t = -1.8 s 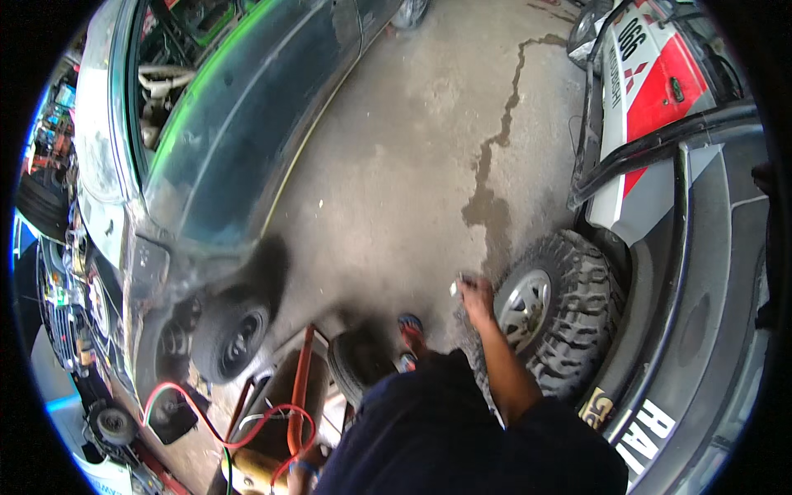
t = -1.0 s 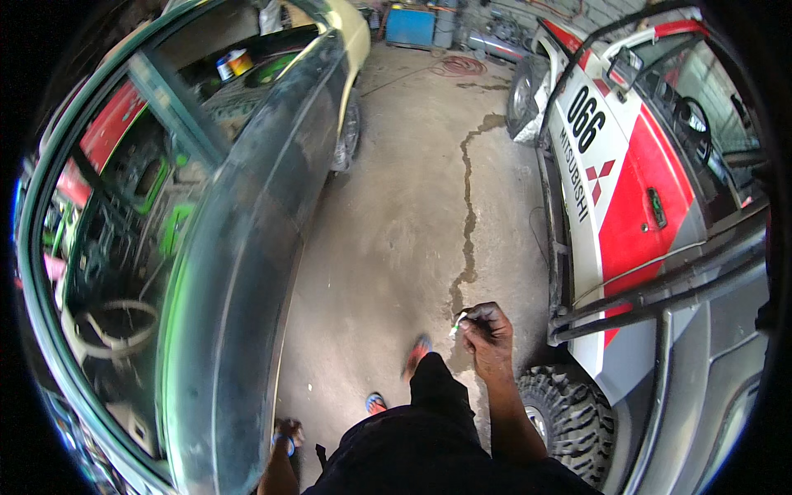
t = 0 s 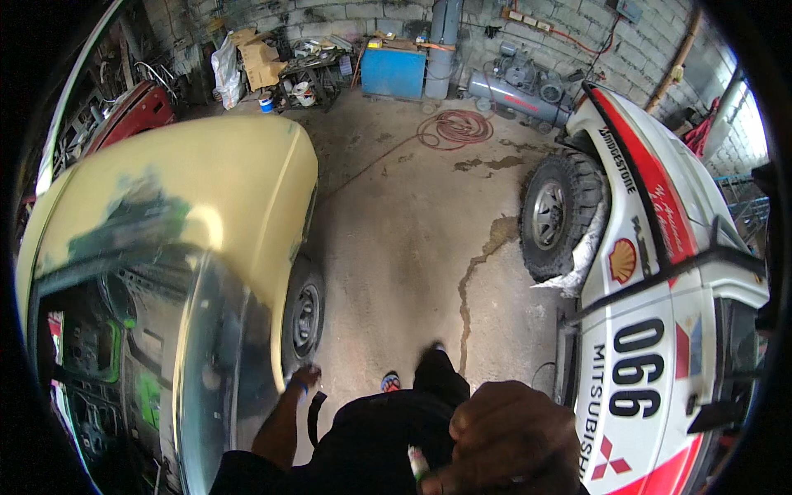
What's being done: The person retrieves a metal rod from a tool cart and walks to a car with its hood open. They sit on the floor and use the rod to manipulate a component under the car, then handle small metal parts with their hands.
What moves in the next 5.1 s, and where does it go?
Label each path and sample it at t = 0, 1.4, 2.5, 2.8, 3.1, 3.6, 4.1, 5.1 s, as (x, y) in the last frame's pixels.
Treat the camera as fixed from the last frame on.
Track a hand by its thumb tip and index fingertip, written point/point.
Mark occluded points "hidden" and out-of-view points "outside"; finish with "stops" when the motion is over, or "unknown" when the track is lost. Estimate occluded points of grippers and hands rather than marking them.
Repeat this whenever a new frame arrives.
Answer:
cigarette: (418, 464) outside hidden hidden hidden hidden hidden (307, 63)
left hand: (320, 374)/(318, 373) (302, 191)/(302, 197) (289, 84)/(288, 87) (295, 84)/(293, 87) (298, 83)/(293, 86) (330, 59)/(330, 59) (281, 91)/(279, 93) (257, 150)/(257, 156)
right hand: outside/(484, 494) outside (365, 71)/(366, 70) (354, 63)/(354, 62) (329, 63)/(330, 63) (326, 68)/(328, 67) (336, 78)/(338, 78) (305, 66)/(305, 65)

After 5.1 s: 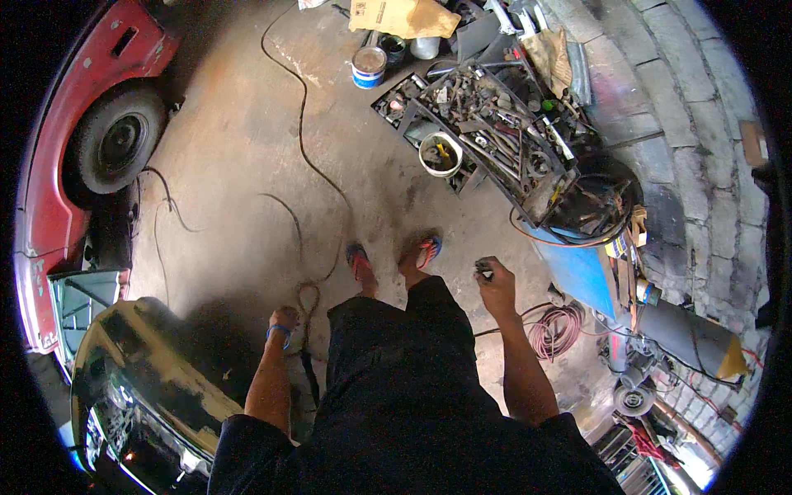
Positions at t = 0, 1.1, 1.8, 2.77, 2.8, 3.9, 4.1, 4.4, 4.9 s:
small dirty white bucket: (441, 153) (441, 153) (440, 163) (385, 185) stops
bunch of silver tube and yellow-handled tools: (441, 151) (441, 151) (442, 158) hidden hidden (422, 157) stops
left hand: (296, 315)/(294, 315) (341, 220)/(338, 214) (363, 181)/(365, 176) (356, 148)/(353, 140) (355, 150)/(352, 142) (379, 192)/(376, 183) (375, 191)/(371, 182) (389, 188)/(380, 178) (382, 184)/(375, 183)
right hand: (477, 272)/(480, 264) (433, 114)/(437, 98) (441, 183)/(444, 182) (376, 190)/(376, 181) (374, 188)/(374, 178) (425, 156)/(425, 151) (423, 156)/(423, 152) (418, 156)/(421, 152) (425, 154)/(429, 149)

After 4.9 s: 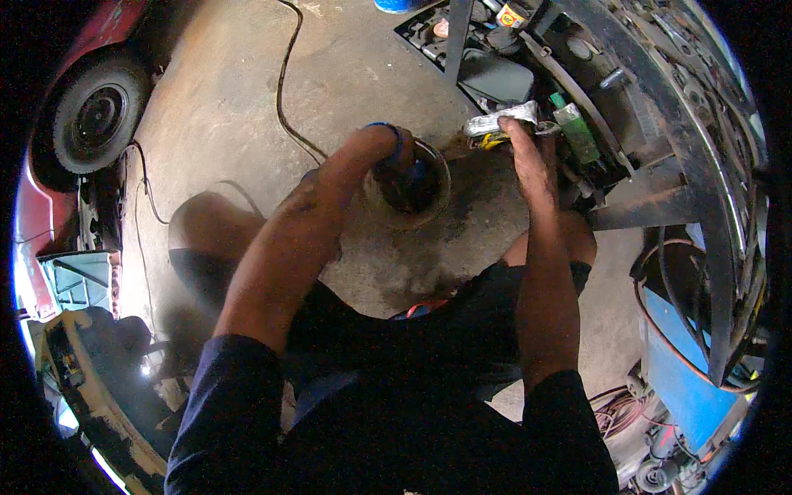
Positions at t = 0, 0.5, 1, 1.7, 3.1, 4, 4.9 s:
bunch of silver tube and yellow-handled tools: (500, 125) (499, 126) (498, 124) (500, 128) (494, 125) (496, 119) (437, 146)
small blue cup-shaped part: (417, 170) (415, 168) (412, 167) (373, 107) hidden hidden hidden
large metal hex socket: hidden hidden hidden hidden hidden (393, 161) (376, 97)
left hand: (404, 179)/(393, 174) (427, 199)/(421, 193) (397, 184)/(388, 172) (351, 126)/(347, 118) (427, 185)/(420, 171) (417, 180)/(406, 152) (363, 74)/(383, 85)
right hand: (505, 119)/(512, 112) (501, 123)/(505, 116) (496, 118)/(508, 112) (513, 124)/(519, 119) (489, 122)/(501, 122) (496, 114)/(501, 113) (430, 164)/(433, 148)

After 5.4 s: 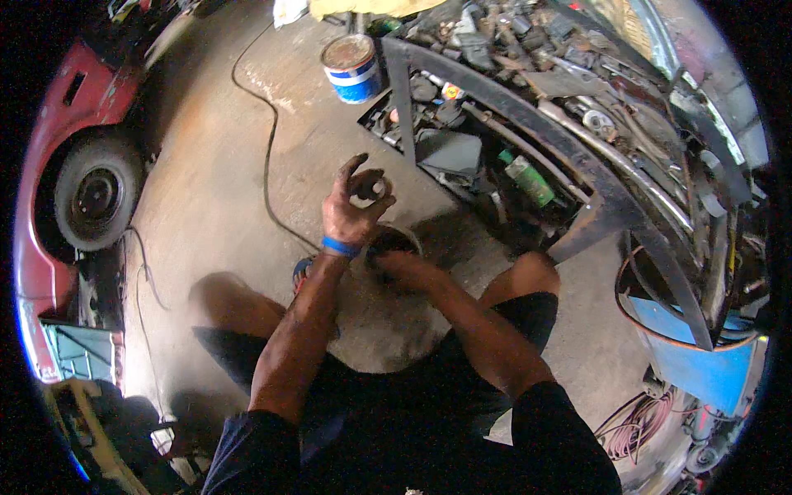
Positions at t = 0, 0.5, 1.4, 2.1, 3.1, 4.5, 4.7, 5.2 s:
small dirty white bucket: (392, 255) (392, 255) (429, 233) (430, 236) (430, 236) hidden hidden hidden
large metal hex socket: (374, 188) (363, 173) hidden hidden hidden hidden hidden hidden
left hand: (391, 198)/(365, 159) (380, 178)/(356, 143) (249, 134)/(287, 121) (284, 280)/(288, 275) (561, 364)/(570, 314) outside outside outside
right hand: (388, 284)/(377, 269) (410, 246)/(414, 240) (464, 232)/(468, 231) unknown

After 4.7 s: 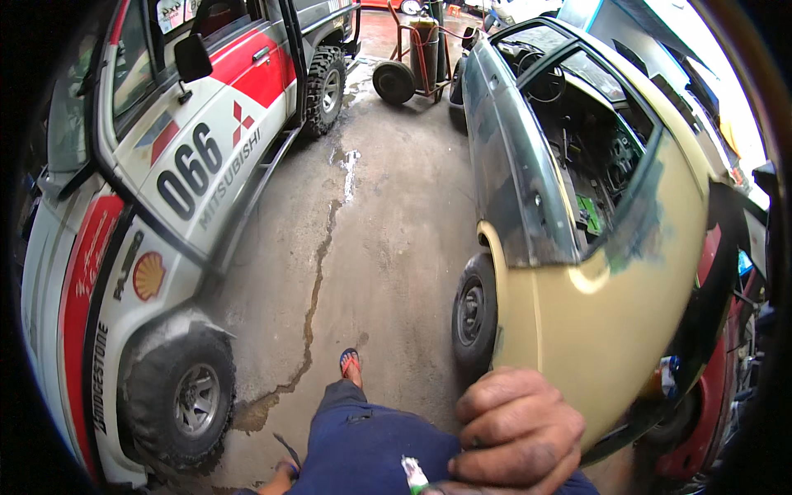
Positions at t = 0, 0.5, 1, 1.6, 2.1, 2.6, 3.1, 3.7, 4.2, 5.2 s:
cigarette: (415, 474) (421, 40) (405, 30) (416, 19) outside outside outside outside outside hidden
left hand: (307, 462)/(298, 460) (296, 236)/(291, 236) (329, 195)/(322, 200) (340, 85)/(335, 87) (361, 41)/(357, 43) (372, 31)/(370, 34) (334, 60)/(329, 63) (337, 64)/(336, 68) (336, 52)/(332, 55) (373, 31)/(372, 31)
right hand: (435, 479)/(442, 490) (429, 43)/(428, 31) (409, 33)/(407, 26) (418, 20)/(418, 18) outside outside outside outside outside (413, 21)/(414, 22)

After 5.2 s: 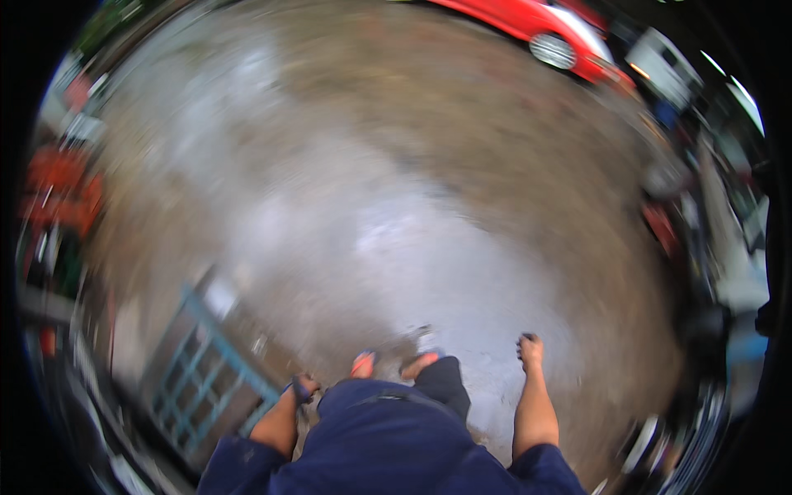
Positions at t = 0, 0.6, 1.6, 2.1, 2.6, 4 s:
large metal hex socket: hidden (516, 157) (563, 95) (573, 79) (608, 71) (661, 113)
left hand: (318, 387)/(314, 390) (512, 147)/(515, 152) (501, 141)/(492, 142) (578, 85)/(572, 80) (611, 76)/(609, 71) (658, 110)/(661, 113)
right hand: (518, 339)/(517, 337) (571, 215)/(568, 215) (610, 168)/(608, 170) (602, 159)/(599, 160) (633, 117)/(632, 119) (661, 111)/(660, 114)

